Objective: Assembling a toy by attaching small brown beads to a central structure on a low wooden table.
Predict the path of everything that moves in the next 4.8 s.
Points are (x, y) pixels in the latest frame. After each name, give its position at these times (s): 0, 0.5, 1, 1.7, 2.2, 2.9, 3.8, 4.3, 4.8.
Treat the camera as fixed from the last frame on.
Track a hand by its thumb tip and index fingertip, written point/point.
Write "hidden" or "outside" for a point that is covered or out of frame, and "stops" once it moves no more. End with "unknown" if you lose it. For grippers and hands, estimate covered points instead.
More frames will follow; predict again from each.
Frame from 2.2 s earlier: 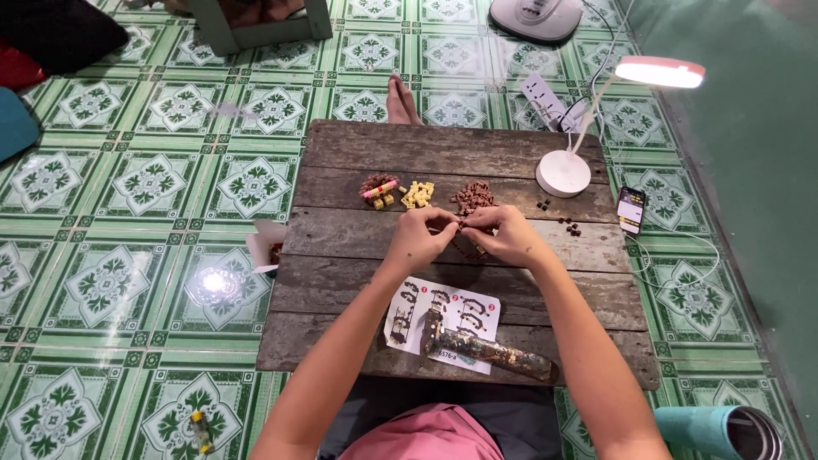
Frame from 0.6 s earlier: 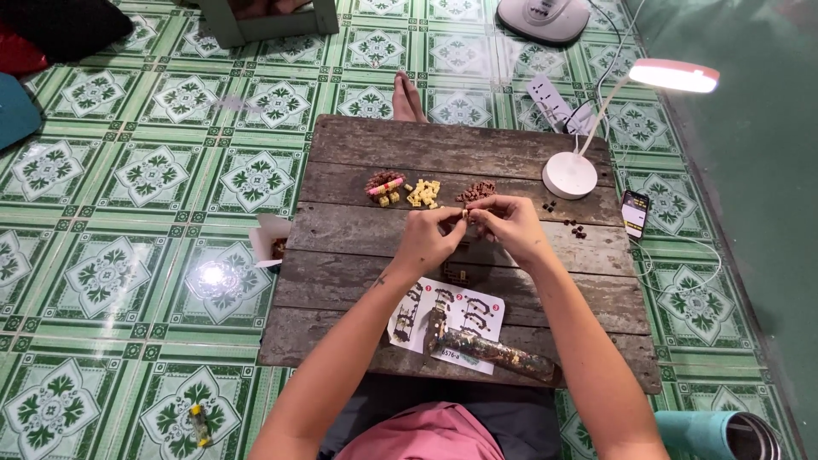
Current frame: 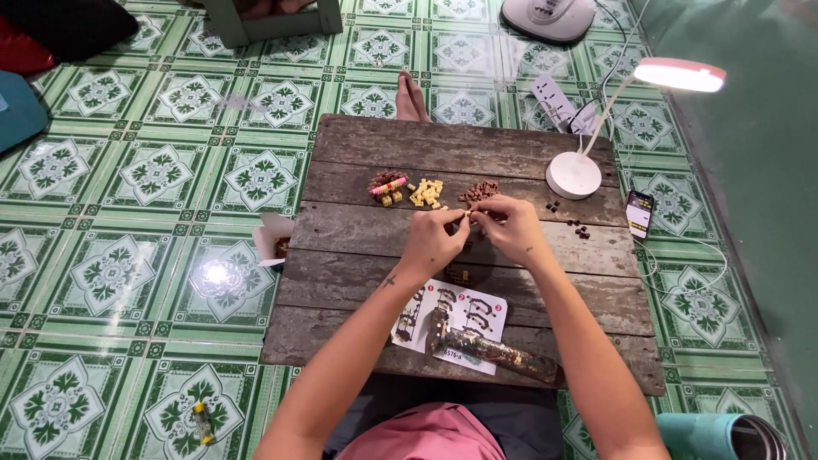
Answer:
small brown toy brick: (468, 213) (466, 209) (463, 207) (465, 211) (466, 213) (469, 214) (455, 198) (470, 212) (472, 216)
left hand: (465, 217)/(466, 211) (460, 207)/(464, 200) (457, 210)/(458, 202) (464, 209)/(467, 200) (463, 207)/(468, 201) (466, 212)/(465, 204) (452, 204)/(455, 192) (466, 211)/(470, 206) (470, 214)/(470, 207)
right hand: (478, 211)/(473, 209) (480, 201)/(478, 191) (472, 212)/(468, 205) (466, 218)/(470, 229) (469, 220)/(478, 233) (473, 223)/(481, 236) (501, 202)/(491, 204) (482, 202)/(488, 224) (474, 217)/(485, 235)

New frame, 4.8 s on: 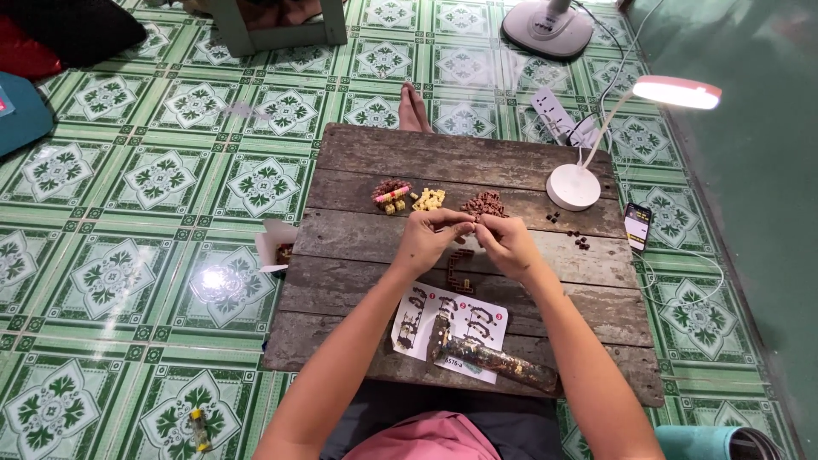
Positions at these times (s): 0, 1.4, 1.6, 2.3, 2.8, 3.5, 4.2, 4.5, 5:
small brown toy brick: (474, 225) (475, 226) (475, 224) (466, 225) (512, 231) hidden hidden hidden hidden
left hand: (473, 223)/(473, 216) (466, 230)/(475, 222) (467, 230)/(474, 221) (463, 231)/(466, 221) (506, 242)/(509, 235) (503, 213)/(500, 215) (467, 285)/(465, 274) (468, 285)/(468, 260) (470, 285)/(471, 229)
right hand: (476, 226)/(487, 244) (474, 236)/(487, 243) (475, 235)/(489, 242) (472, 257)/(473, 253) (586, 188)/(579, 213) (553, 179)/(553, 191) (440, 184)/(440, 192) (438, 188)/(434, 188) (477, 217)/(473, 211)

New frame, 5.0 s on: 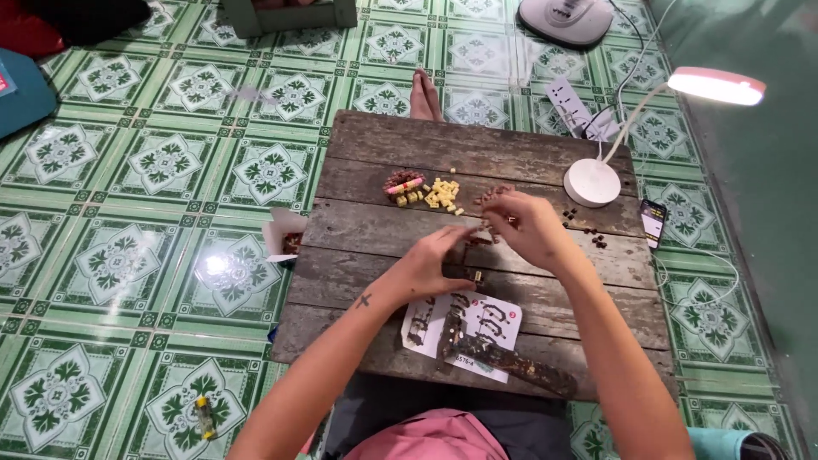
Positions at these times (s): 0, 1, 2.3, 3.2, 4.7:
brown curved toy block structure: (467, 262) (503, 234) (515, 228) (481, 231) (449, 217)
left hand: (477, 287)/(479, 228) (497, 246)/(501, 229) (492, 240)/(495, 222) (479, 242)/(478, 240) (445, 200)/(443, 211)
right hand: (485, 216)/(482, 209) (519, 222)/(522, 206) (502, 237)/(501, 234) (505, 231)/(497, 228) (587, 224)/(584, 219)

